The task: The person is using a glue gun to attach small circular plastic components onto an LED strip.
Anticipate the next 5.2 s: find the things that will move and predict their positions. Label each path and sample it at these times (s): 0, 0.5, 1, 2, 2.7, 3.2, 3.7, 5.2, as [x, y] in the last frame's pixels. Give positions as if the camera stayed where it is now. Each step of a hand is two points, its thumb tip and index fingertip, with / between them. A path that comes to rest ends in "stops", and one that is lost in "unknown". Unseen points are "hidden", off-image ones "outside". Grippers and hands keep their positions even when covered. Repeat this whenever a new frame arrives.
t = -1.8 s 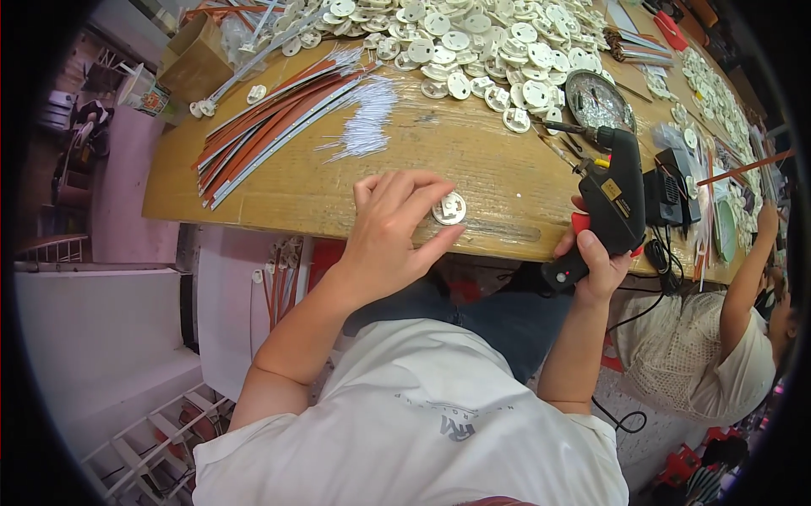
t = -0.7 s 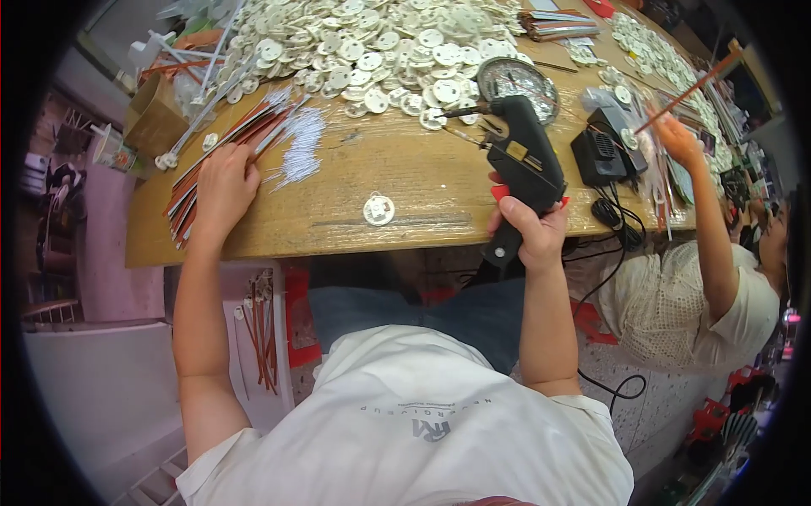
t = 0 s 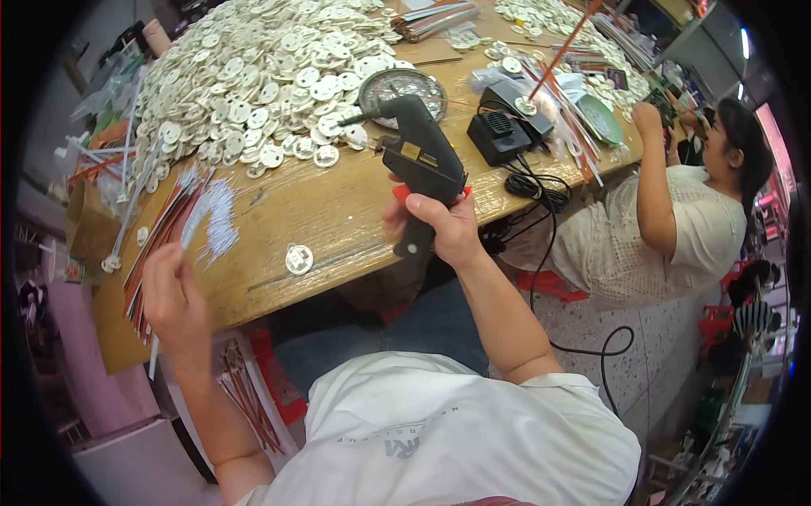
black soldering gun with red trigger: [423, 154] [388, 196] [388, 222] [411, 239] [415, 207] [418, 227] [420, 237] [423, 265]
white and copper LED strip: [171, 276] [325, 296] [330, 305] [346, 315] [273, 319] [278, 292] [282, 301] [289, 299]
left hand: [184, 259]/[179, 251] [317, 316]/[311, 300] [328, 316]/[323, 303] [355, 308]/[359, 303] [289, 289]/[287, 283] [289, 270]/[284, 272] [291, 280]/[285, 285] [291, 284]/[287, 289]
right hand: [407, 201]/[393, 176] [385, 255]/[351, 231] [359, 266]/[361, 253] [369, 293]/[369, 273] [401, 267]/[392, 219] [411, 281]/[401, 243] [413, 288]/[404, 255] [421, 309]/[409, 282]

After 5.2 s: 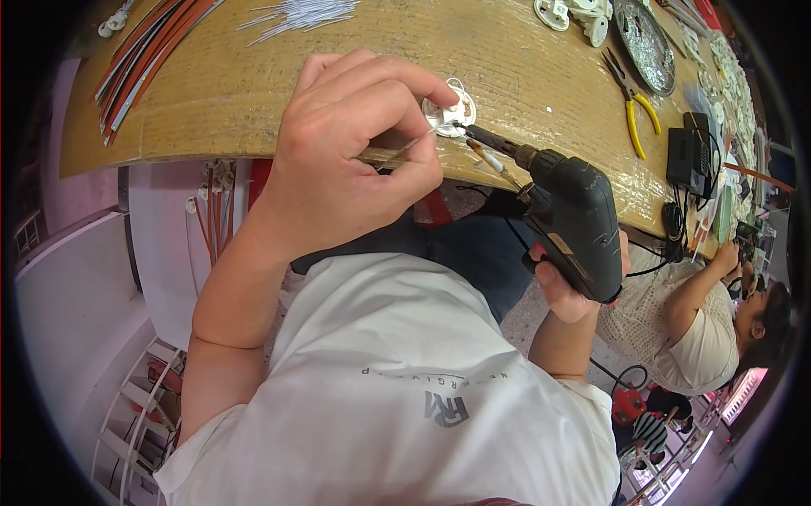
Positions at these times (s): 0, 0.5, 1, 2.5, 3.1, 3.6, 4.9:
black soldering gun with red trigger: [577, 225] [577, 225] [578, 227] [573, 228] [573, 228] [589, 231] [634, 157]
white and copper LED strip: [393, 157] [393, 158] [392, 157] [392, 158] [392, 158] hidden [388, 173]
right hand: [538, 268]/[546, 230] [537, 266]/[547, 229] [540, 266]/[549, 232] [537, 264]/[551, 244] [539, 263]/[551, 245] [545, 266]/[552, 231] [587, 247]/[521, 158]

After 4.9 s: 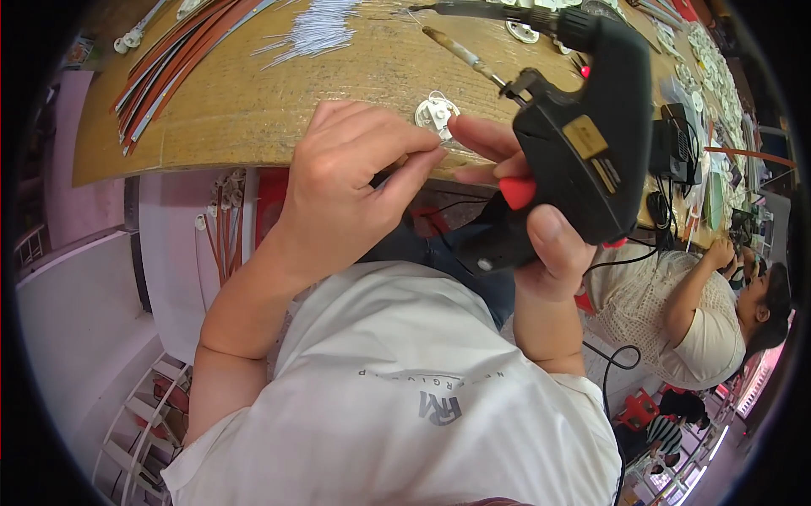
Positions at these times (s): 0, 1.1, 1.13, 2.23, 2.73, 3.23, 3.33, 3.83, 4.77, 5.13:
black soldering gun with red trigger: [589, 139] [580, 121] [583, 122] [594, 160] [586, 174] [556, 188] stops
white and copper LED strip: [383, 177] [253, 179] [251, 177] [255, 125] [258, 122] [258, 126] [257, 126] [259, 128] [261, 131] [263, 135]
left hand: [428, 156]/[425, 151] [408, 132]/[406, 127] [411, 131]/[408, 126] [411, 121]/[417, 115] stops
right hand: [554, 220]/[494, 155] [541, 170]/[524, 137] [545, 171]/[526, 140] [565, 211]/[528, 170] [550, 222]/[536, 183] [537, 239]/[516, 219] [537, 238]/[516, 224] [538, 237]/[516, 228] [537, 239]/[513, 229] [533, 238]/[516, 213]

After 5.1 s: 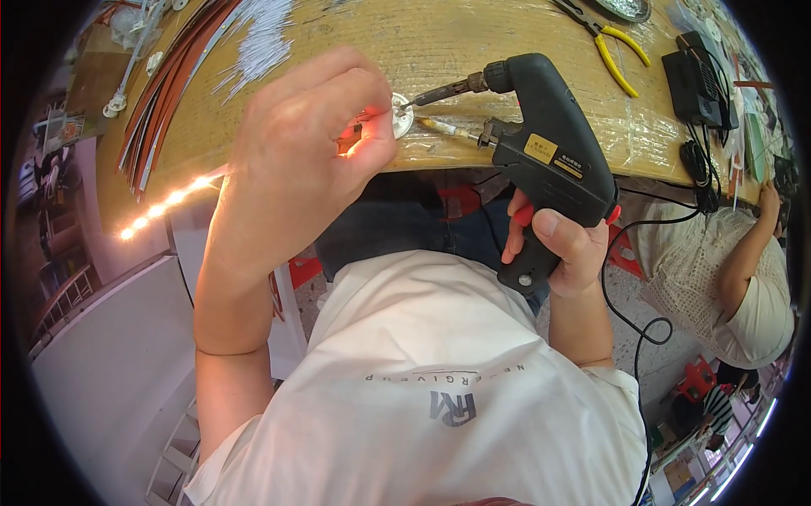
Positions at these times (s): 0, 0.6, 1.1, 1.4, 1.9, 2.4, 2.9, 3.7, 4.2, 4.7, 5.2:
black soldering gun with red trigger: [554, 153] [555, 152] [555, 154] [554, 152] [573, 150] [578, 147] [581, 149] [586, 134] [602, 149] [682, 99] [681, 71]
round white plastic base: [399, 115] [399, 115] [399, 115] [399, 115] [399, 115] [399, 115] [399, 115] [423, 170] [438, 180] [398, 202] [219, 234]
white and copper LED strip: [219, 173] [221, 175] [222, 176] [226, 177] [225, 177] [228, 178] [230, 179] [356, 195] [362, 213] [317, 257] [257, 270]
right hand: [539, 217]/[519, 188] [535, 217]/[520, 182] [535, 220]/[520, 182] [534, 218]/[520, 181] [553, 220]/[534, 173] [555, 219]/[534, 172] [556, 220]/[533, 172] [568, 224]/[457, 154] [581, 248]/[472, 169] [671, 173]/[607, 99] [674, 115]/[610, 68]

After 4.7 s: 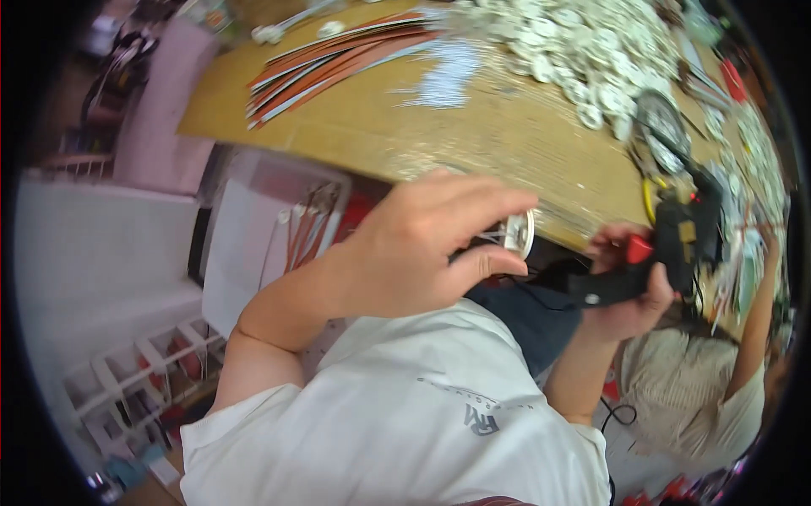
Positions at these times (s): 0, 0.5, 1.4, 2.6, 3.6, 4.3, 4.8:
black soldering gun with red trigger: [682, 228] [689, 212] [738, 219] hidden [748, 260] [684, 178] [656, 174]
round white plastic base: [518, 233] [281, 204] [289, 214] [289, 214] hidden hidden hidden
white and copper LED strip: [466, 240] [337, 245] [270, 248] [270, 248] hidden hidden hidden
left hand: [510, 262]/[521, 199] [286, 207]/[276, 196] [423, 298]/[431, 272] [578, 330]/[596, 316] [467, 297]/[473, 279] [438, 213]/[450, 204] [437, 159]/[446, 151]
right hand: [664, 274]/[637, 221] [676, 241]/[645, 203] [722, 216]/[711, 211] unknown

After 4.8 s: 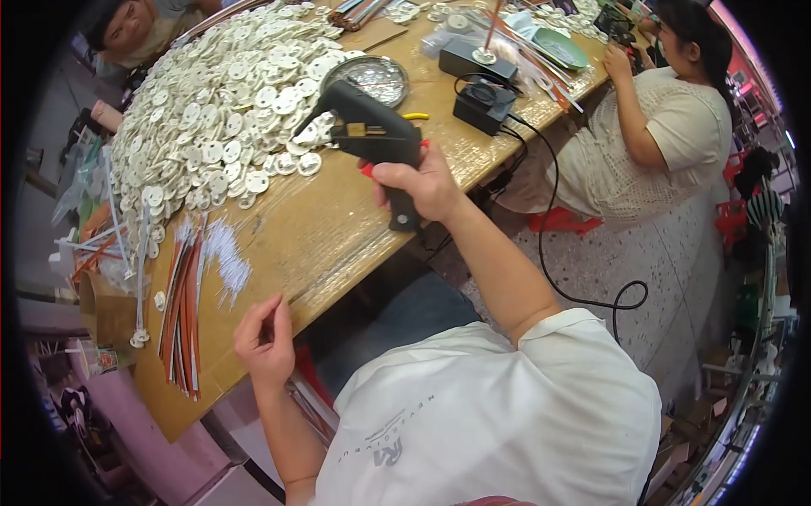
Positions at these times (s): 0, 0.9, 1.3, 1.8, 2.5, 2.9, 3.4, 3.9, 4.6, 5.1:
black soldering gun with red trigger: [376, 133] [404, 141] [404, 141] [450, 110] [426, 101] [406, 142] [403, 144] [404, 145] [411, 135] [412, 132]
white and copper LED strip: hidden hidden hidden [165, 340] [169, 341] [233, 310] [232, 322] [232, 318] [202, 359] [202, 359]
round white plastic base: hidden hidden hidden hidden hidden [254, 184] [254, 184] [254, 184] [278, 211] [308, 278]
left hand: [281, 306]/[279, 297] [236, 316]/[227, 307] [183, 275]/[176, 271] [162, 284]/[156, 279] [154, 290]/[152, 279] [276, 284]/[264, 274] [273, 293]/[262, 282] [280, 282]/[263, 264] [268, 220]/[269, 217] [301, 281]/[287, 270]
right hand: [373, 170]/[368, 165] [418, 186]/[394, 162] [408, 181]/[391, 162] [446, 130]/[423, 143] [447, 132]/[401, 138] [413, 185]/[391, 167] [409, 180]/[392, 174] [411, 181]/[392, 172] [420, 184]/[395, 166] [423, 170]/[393, 166]

